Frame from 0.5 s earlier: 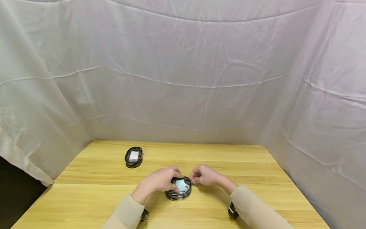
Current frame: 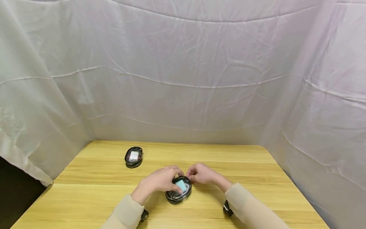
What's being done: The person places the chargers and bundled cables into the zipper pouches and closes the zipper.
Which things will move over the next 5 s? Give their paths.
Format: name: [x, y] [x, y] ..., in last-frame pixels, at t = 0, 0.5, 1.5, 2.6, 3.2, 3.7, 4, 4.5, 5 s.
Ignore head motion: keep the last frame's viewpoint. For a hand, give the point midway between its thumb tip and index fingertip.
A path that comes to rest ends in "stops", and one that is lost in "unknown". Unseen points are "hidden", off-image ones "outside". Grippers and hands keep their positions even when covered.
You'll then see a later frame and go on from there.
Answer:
right hand: [190, 179] [190, 180] [193, 182] [190, 181] [193, 184] [195, 186] [196, 187] [193, 184] [190, 181]

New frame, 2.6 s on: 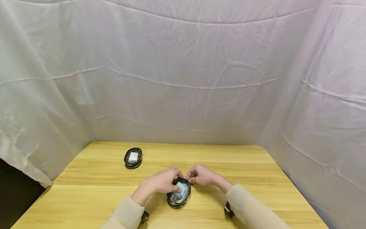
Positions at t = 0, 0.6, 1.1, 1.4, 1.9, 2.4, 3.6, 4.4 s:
right hand: [190, 182] [192, 184] [194, 186] [195, 188] [193, 184] [189, 182] [192, 186] [190, 182]

